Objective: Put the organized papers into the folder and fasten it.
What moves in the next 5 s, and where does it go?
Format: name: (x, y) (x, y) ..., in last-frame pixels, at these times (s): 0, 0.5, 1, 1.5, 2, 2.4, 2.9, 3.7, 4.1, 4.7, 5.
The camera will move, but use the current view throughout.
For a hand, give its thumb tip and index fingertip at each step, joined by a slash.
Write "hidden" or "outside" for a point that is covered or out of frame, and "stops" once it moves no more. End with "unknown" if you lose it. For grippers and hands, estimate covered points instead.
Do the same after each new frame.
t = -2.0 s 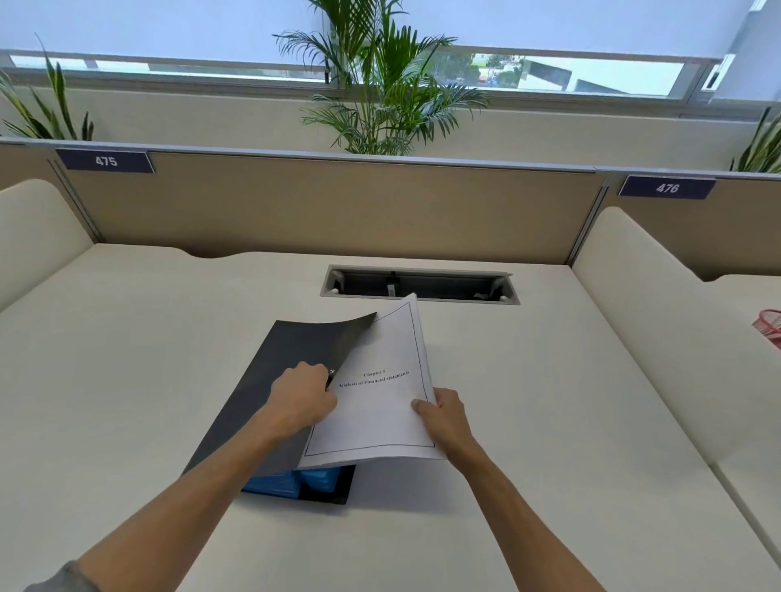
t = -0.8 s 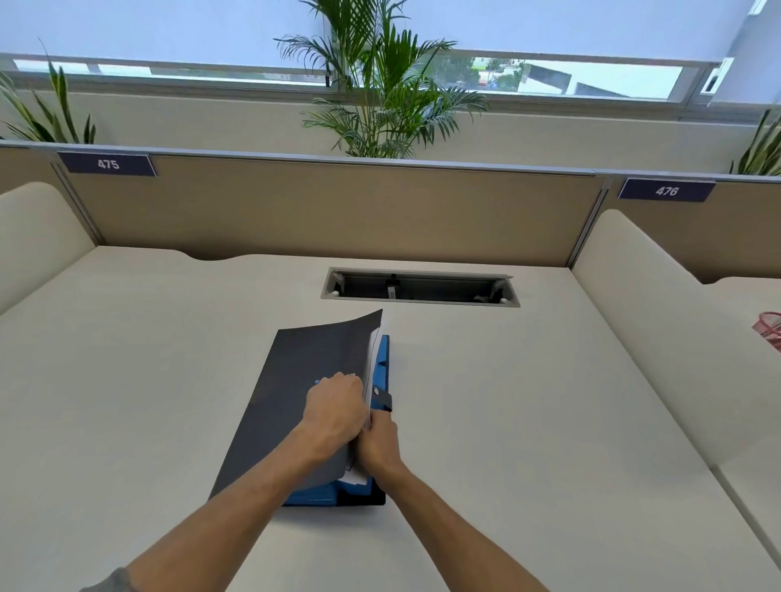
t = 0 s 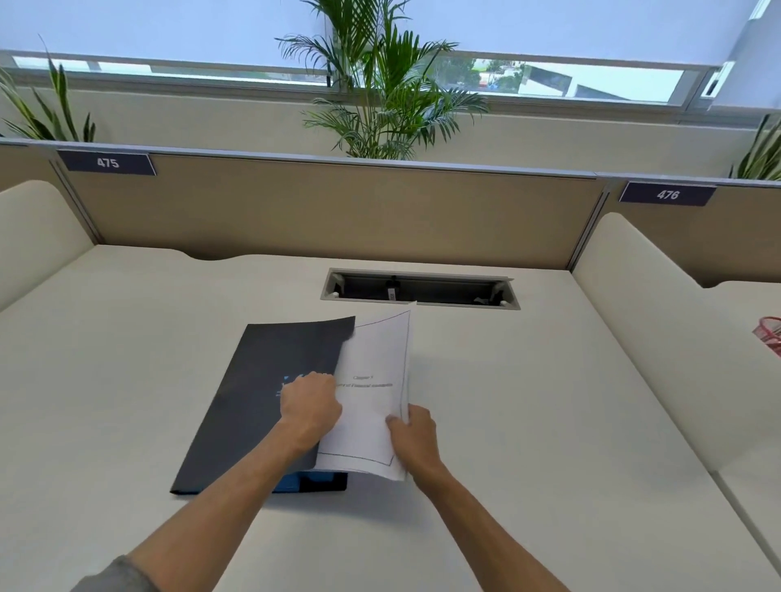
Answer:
stack of white printed papers: (365, 389) (412, 351) (434, 345) (444, 364) (436, 360) (427, 326) (447, 349) (450, 375) (468, 359) (459, 341) (444, 351)
left hand: (320, 396)/(322, 395) (370, 359)/(376, 361) (386, 363)/(391, 347) (403, 345)/(410, 337) (402, 345)/(406, 341) (390, 330)/(391, 321) (354, 359)/(370, 337) (385, 358)/(388, 358) (410, 322)/(399, 346) (395, 327)/(390, 313) (393, 345)/(400, 334)
right hand: (391, 419)/(386, 411) (454, 390)/(444, 385) (463, 376)/(461, 374) (472, 363)/(474, 364) (465, 384)/(470, 379) (471, 381)/(472, 369) (505, 375)/(508, 378) (517, 368)/(529, 360) (496, 345)/(494, 333) (500, 343)/(494, 341) (485, 353)/(479, 349)

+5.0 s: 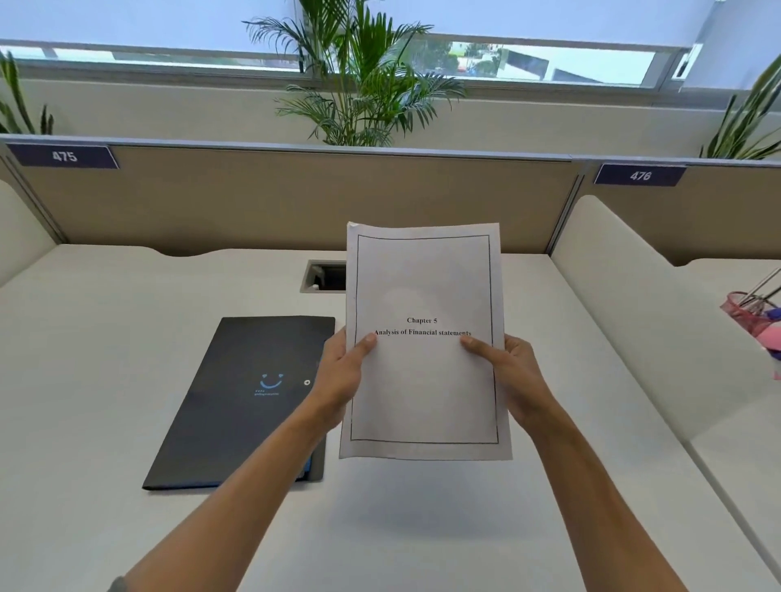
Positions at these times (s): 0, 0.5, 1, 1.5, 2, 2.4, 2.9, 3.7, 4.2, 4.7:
stack of white printed papers: (423, 339) (405, 385) (408, 402) (388, 398) (369, 397) (376, 391) (372, 393) (354, 491) hidden hidden
black and blue smiley folder: (249, 397) (249, 397) (249, 397) (251, 400) (281, 411) (288, 411) (310, 409) (312, 418) stops
left hand: (371, 335)/(378, 324) (344, 361)/(346, 361) (319, 408)/(271, 382) (292, 382)/(287, 397) (325, 390)/(319, 397) (323, 392)/(327, 387) (346, 393)/(349, 376) (356, 420)/(345, 421) (372, 409)/(362, 411) (363, 425)/(352, 398)
right hand: (463, 339)/(458, 336) (444, 384)/(440, 382) (444, 404)/(440, 400) (426, 399)/(421, 394) (400, 395)/(398, 391) (412, 394)/(409, 391) (378, 397)/(380, 399) (341, 411)/(346, 401) (368, 422)/(371, 416) (380, 406)/(390, 388)

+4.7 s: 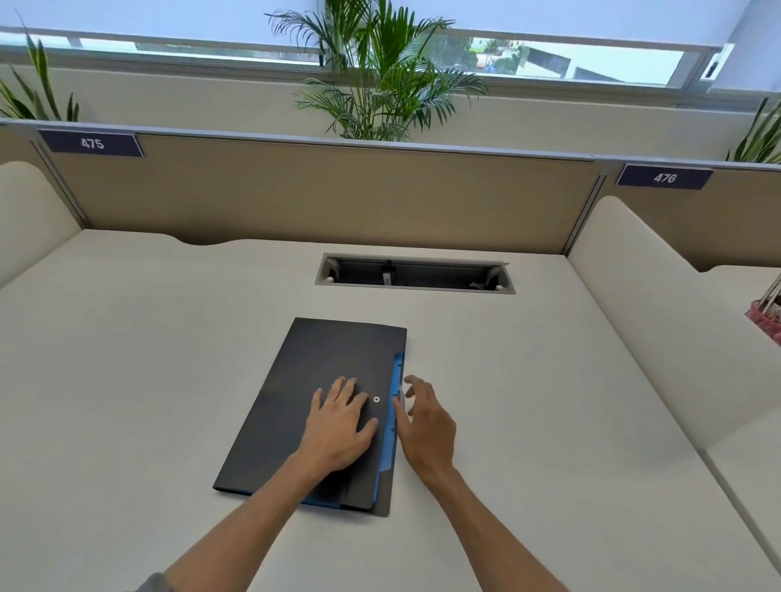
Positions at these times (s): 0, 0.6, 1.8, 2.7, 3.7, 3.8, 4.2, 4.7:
black and blue smiley folder: (323, 409) (323, 410) (328, 408) (278, 337) (248, 308) (250, 303) (257, 284) (263, 274)
left hand: (375, 416)/(365, 390) (361, 426)/(351, 386) (280, 417)/(244, 416) (212, 364)/(209, 348) (214, 336)/(203, 321) (216, 328)/(206, 314) (225, 306)/(216, 294) (231, 295)/(223, 284)
right hand: (393, 398)/(403, 382) (368, 419)/(375, 393) (382, 427)/(404, 420) (328, 358)/(349, 339) (276, 352)/(293, 330) (277, 345)/(294, 324) (282, 324)/(298, 305) (285, 315)/(300, 297)

